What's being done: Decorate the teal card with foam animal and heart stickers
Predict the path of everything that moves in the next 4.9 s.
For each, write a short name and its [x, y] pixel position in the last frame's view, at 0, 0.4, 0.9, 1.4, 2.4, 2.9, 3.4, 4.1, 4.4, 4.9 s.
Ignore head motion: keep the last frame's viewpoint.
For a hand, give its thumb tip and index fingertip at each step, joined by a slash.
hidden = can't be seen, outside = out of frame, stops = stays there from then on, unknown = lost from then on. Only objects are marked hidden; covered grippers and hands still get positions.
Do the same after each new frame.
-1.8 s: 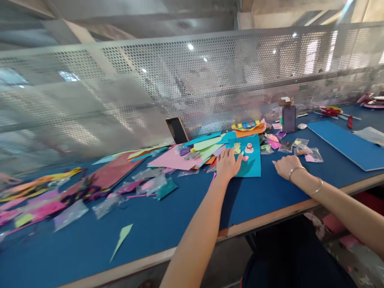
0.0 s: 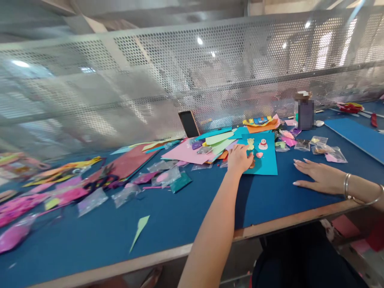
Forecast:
right hand: [297, 186]/[294, 167] [291, 188]/[289, 170] [287, 195]/[285, 173] [288, 198]/[286, 175] [296, 211]/[291, 179] [303, 210]/[300, 180] [296, 202]/[293, 178] [295, 192]/[297, 168] [292, 203]/[289, 172] [311, 202]/[300, 172]

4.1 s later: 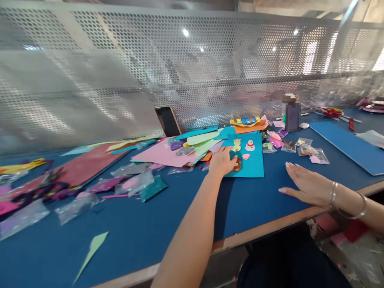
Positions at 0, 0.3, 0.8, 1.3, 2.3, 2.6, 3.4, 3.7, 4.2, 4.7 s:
right hand: [281, 195]/[283, 170] [277, 208]/[275, 175] [296, 205]/[285, 174] [290, 204]/[283, 173] [286, 196]/[282, 169] [289, 213]/[280, 181] [294, 202]/[283, 175] [290, 201]/[280, 174] [288, 200]/[278, 171] [287, 202]/[278, 171]

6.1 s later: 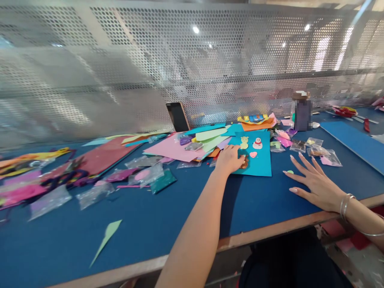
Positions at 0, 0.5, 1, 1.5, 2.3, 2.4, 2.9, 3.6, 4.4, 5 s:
right hand: [291, 191]/[284, 173] [291, 192]/[283, 174] [292, 184]/[293, 162] [289, 192]/[288, 168] [282, 186]/[283, 162] [286, 191]/[286, 166] [296, 200]/[291, 176] [274, 201]/[270, 175] [287, 219]/[280, 176] [278, 219]/[265, 167]

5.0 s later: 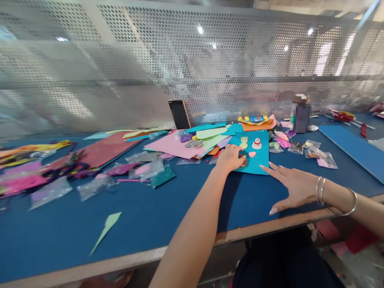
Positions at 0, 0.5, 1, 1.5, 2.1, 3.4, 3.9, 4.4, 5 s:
small light green clay piece: hidden [278, 174] [277, 171] [277, 171] [277, 171] hidden [276, 165] [279, 166] hidden
left hand: [244, 155]/[242, 150] [244, 155]/[242, 150] [244, 156]/[242, 151] [244, 156]/[243, 151] [244, 156]/[243, 151] [255, 151]/[256, 149] [273, 162]/[275, 159] [283, 167]/[278, 165] [272, 159]/[275, 157]
right hand: [273, 216]/[263, 166] [275, 199]/[264, 165] [280, 207]/[273, 174] [280, 209]/[280, 180] [287, 214]/[279, 178] [282, 195]/[271, 173] [276, 166]/[273, 167] [277, 164]/[279, 175] [282, 153]/[280, 163]

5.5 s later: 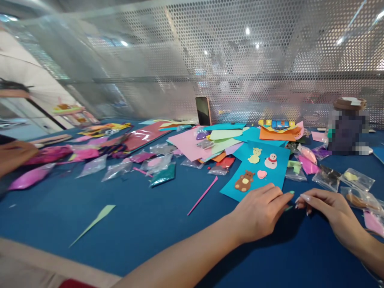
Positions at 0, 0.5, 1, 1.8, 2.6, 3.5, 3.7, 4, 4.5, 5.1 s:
left hand: [288, 205]/[292, 199] [285, 210]/[293, 207] [297, 253]/[309, 227] outside/[300, 222] [287, 283]/[291, 213] outside/[309, 223] outside/[310, 225] outside/[305, 223] [289, 240]/[292, 204] [292, 257]/[296, 215]
right hand: [301, 195]/[297, 205] [303, 191]/[300, 199] [304, 188]/[299, 196] [306, 182]/[302, 189] [305, 186]/[302, 195] [307, 187]/[304, 196] [307, 186]/[303, 195] [306, 186]/[302, 193] [306, 186]/[301, 193] [305, 192]/[299, 198]

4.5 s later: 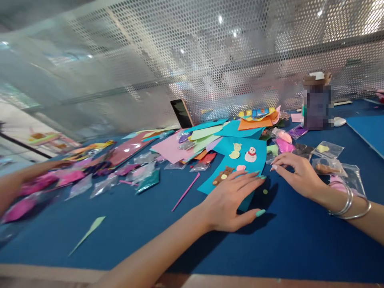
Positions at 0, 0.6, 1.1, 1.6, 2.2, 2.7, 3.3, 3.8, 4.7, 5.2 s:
small light green clay piece: [265, 191] [266, 195] [266, 199] hidden hidden hidden [259, 192] [259, 192] [254, 189] [233, 169]
left hand: [259, 215]/[264, 183] [263, 228]/[269, 193] [266, 228]/[274, 202] [251, 219]/[265, 200] [256, 218]/[266, 198] [256, 219]/[266, 194] [264, 246]/[271, 198] [258, 212]/[256, 189] [256, 191]/[260, 188] [233, 171]/[236, 169]
right hand: [274, 165]/[271, 172] [273, 171]/[270, 177] [272, 172]/[270, 179] [272, 183]/[270, 190] [272, 194]/[282, 207] [270, 191]/[280, 202] [269, 187]/[284, 200] [267, 186]/[282, 200] [267, 188]/[284, 200] [265, 200]/[261, 197]

